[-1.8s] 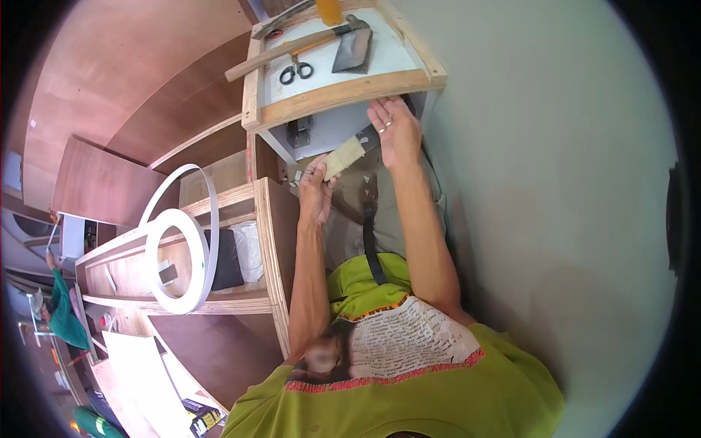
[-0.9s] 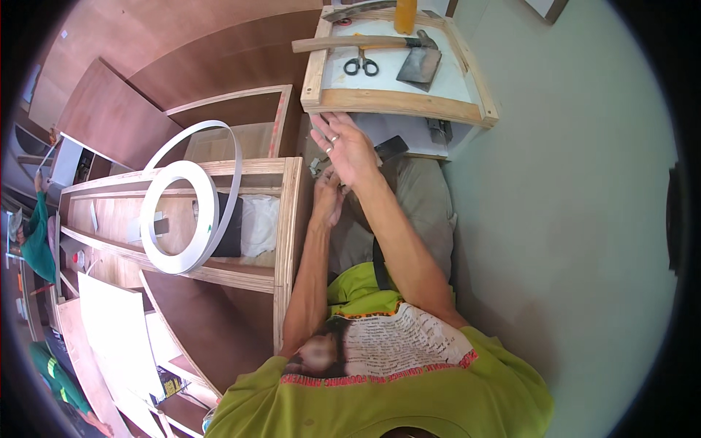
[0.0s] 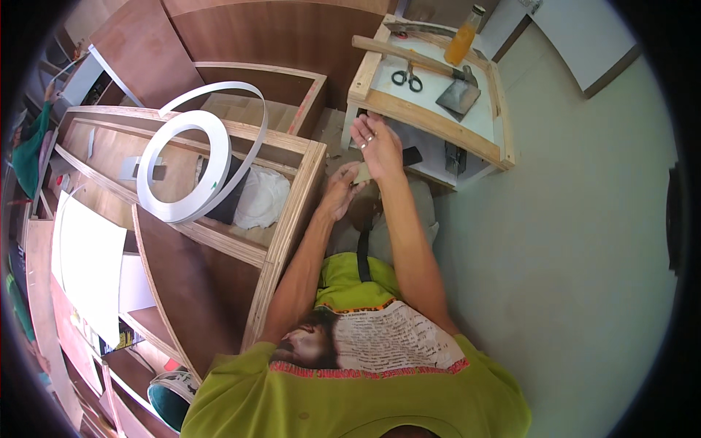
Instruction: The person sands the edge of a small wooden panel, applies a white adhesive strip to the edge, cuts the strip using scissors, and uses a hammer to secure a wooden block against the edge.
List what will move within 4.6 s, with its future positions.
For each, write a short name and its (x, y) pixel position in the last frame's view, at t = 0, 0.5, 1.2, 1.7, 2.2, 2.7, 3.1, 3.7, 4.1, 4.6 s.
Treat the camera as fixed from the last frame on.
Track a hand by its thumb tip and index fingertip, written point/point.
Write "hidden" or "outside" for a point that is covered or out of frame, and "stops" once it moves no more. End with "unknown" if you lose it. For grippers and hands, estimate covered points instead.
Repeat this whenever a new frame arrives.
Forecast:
flat metal blade with tape-wrapped handle: (387, 165) (391, 172) (386, 161) (393, 149) (391, 135) (393, 131) (430, 160) (417, 147) (397, 140) (400, 141)
left hand: (356, 169)/(361, 164) (360, 178)/(366, 174) (379, 189)/(373, 180) (383, 137)/(380, 133) (378, 123)/(375, 121) (381, 116)/(381, 115) (380, 119)/(375, 100) (366, 133)/(359, 122) (388, 132)/(384, 125) (390, 135)/(388, 128)
right hand: (370, 120)/(367, 113) (357, 112)/(356, 111) (393, 161)/(393, 152) (398, 151)/(398, 135) (397, 153)/(403, 132) (402, 145)/(407, 130) (436, 176)/(440, 164) (424, 166)/(427, 148) (403, 159)/(408, 141) (406, 160)/(409, 141)

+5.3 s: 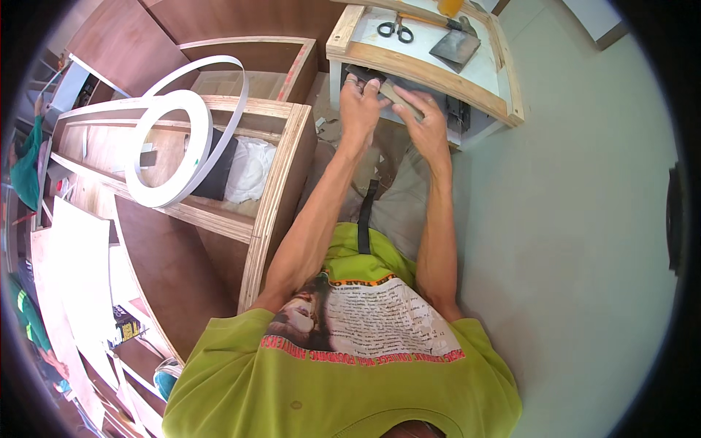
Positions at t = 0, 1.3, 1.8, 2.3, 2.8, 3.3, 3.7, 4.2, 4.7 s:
flat metal blade with tape-wrapped handle: (388, 92) (394, 93) (409, 107) (410, 111) (413, 110) (414, 112) (416, 112) (408, 126) (228, 196)
left hand: (377, 81)/(374, 74) (368, 75)/(365, 67) (340, 61)/(345, 56) (368, 79)/(368, 61) (366, 78)/(361, 59) (378, 85)/(377, 64) (380, 90)/(377, 69) (391, 97)/(390, 80) (478, 173)/(489, 145)
right hand: (397, 108)/(400, 91) (398, 108)/(403, 93) (413, 124)/(418, 111) (413, 126)/(418, 114) (416, 125)/(420, 112) (418, 127)/(422, 112) (420, 127)/(423, 114) (409, 135)/(409, 120) (265, 203)/(245, 184)

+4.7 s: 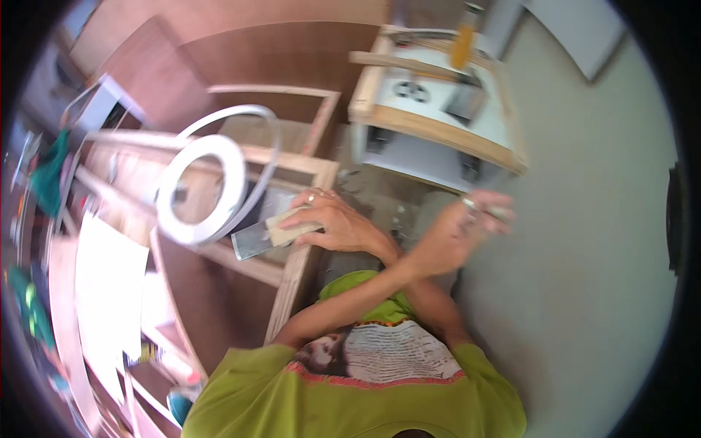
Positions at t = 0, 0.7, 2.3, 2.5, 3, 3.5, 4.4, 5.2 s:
flat metal blade with tape-wrapped handle: (274, 233) (269, 257) stops
short white edge-banding strip: hidden hidden (114, 120) (238, 72) (452, 169) (405, 191) (416, 191) (430, 199)
left hand: (496, 229)/(507, 204) (518, 236)/(534, 214) (82, 159)/(81, 159) (189, 86)/(190, 66) (456, 178)/(467, 157) (444, 209)/(450, 200) (433, 198)/(430, 195) (426, 201)/(424, 202)
right hand: (305, 243)/(289, 224) (292, 263)/(276, 246) (343, 171)/(336, 164) (344, 172)/(337, 151) (482, 167)/(478, 163) (478, 204)/(473, 198) (472, 205)/(471, 202) (473, 205)/(474, 203)

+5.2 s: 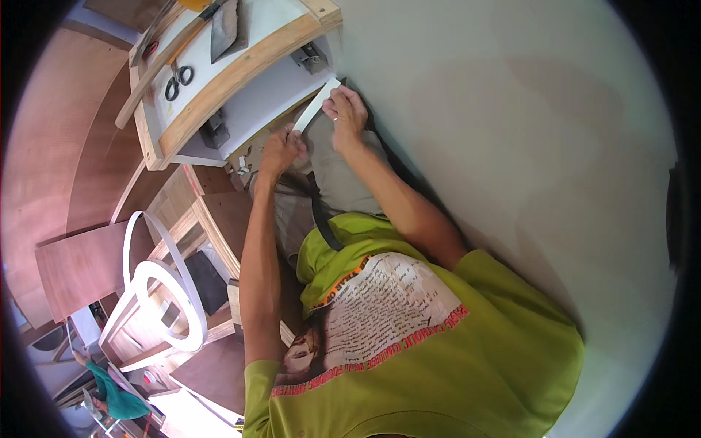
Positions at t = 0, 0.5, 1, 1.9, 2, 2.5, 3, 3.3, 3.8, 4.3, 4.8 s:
short white edge-banding strip: (298, 129) (202, 100) (187, 151) (115, 196) (114, 201) (109, 217) (111, 213) (113, 205) (110, 204) (116, 197) (119, 204)
black-handled scissors: (175, 76) (175, 76) (175, 76) (175, 76) (174, 83) (204, 51) (210, 46) (197, 47) (199, 159) stops
left hand: (298, 132)/(299, 132) (196, 114)/(203, 80) (144, 187)/(138, 177) (114, 202)/(113, 176) (113, 206)/(112, 180) (111, 221)/(106, 204) (113, 215)/(103, 199) (112, 210)/(107, 191) (108, 203)/(104, 186) (115, 198)/(110, 181) (120, 195)/(114, 180)
right hand: (335, 91)/(337, 86) (317, 105)/(284, 124) (242, 117)/(232, 85) (169, 87)/(180, 73) (168, 91)/(175, 71) (204, 62)/(210, 43) (220, 54)/(229, 35) (205, 45)/(211, 44) (200, 200)/(193, 157) (190, 205)/(191, 150) (193, 206)/(201, 159)

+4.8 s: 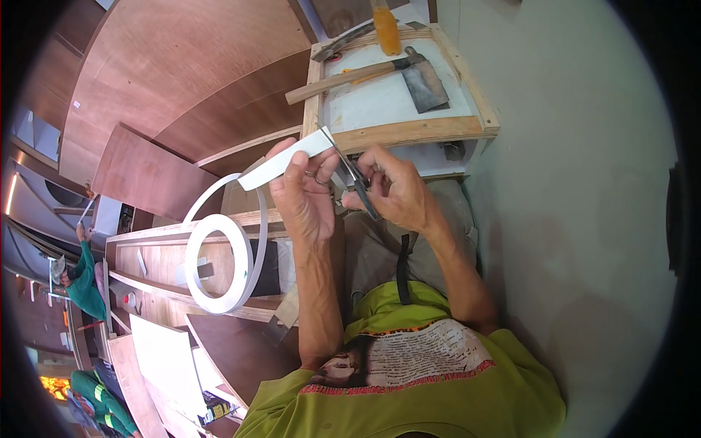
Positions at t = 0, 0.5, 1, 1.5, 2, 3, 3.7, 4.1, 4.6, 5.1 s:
short white edge-banding strip: (285, 159) (285, 162) (286, 165) (295, 169) (327, 190) (382, 199) (387, 197) stops
black-handled scissors: (353, 174) (353, 175) (355, 178) (385, 107) (395, 95) stops
left hand: (297, 154)/(289, 139) (296, 156)/(290, 141) (295, 160)/(290, 146) (307, 164)/(301, 147) (357, 181)/(350, 169) (367, 203)/(367, 202) (379, 195)/(380, 197) (384, 192)/(382, 195) stops
right hand: (346, 205)/(370, 176) (348, 203)/(372, 183) (349, 204)/(371, 189) (389, 129)/(410, 114) (399, 105)/(402, 102) (449, 187)/(448, 185) (453, 177)/(453, 177) (453, 173)/(455, 174) stops

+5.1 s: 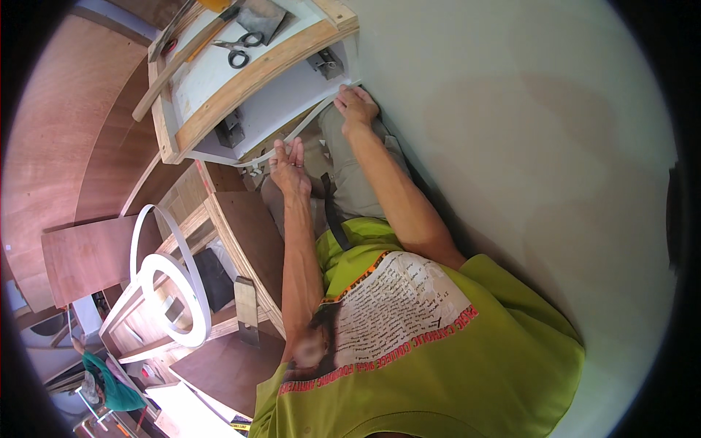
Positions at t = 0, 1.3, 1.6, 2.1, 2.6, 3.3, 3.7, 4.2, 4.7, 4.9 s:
right hand: (341, 86)/(350, 86) (355, 84)/(355, 83) (340, 87)/(342, 87) (342, 88)/(342, 89) (331, 95)/(332, 96) (320, 101)/(319, 103) (309, 107)/(309, 108) (300, 115)/(302, 113) stops

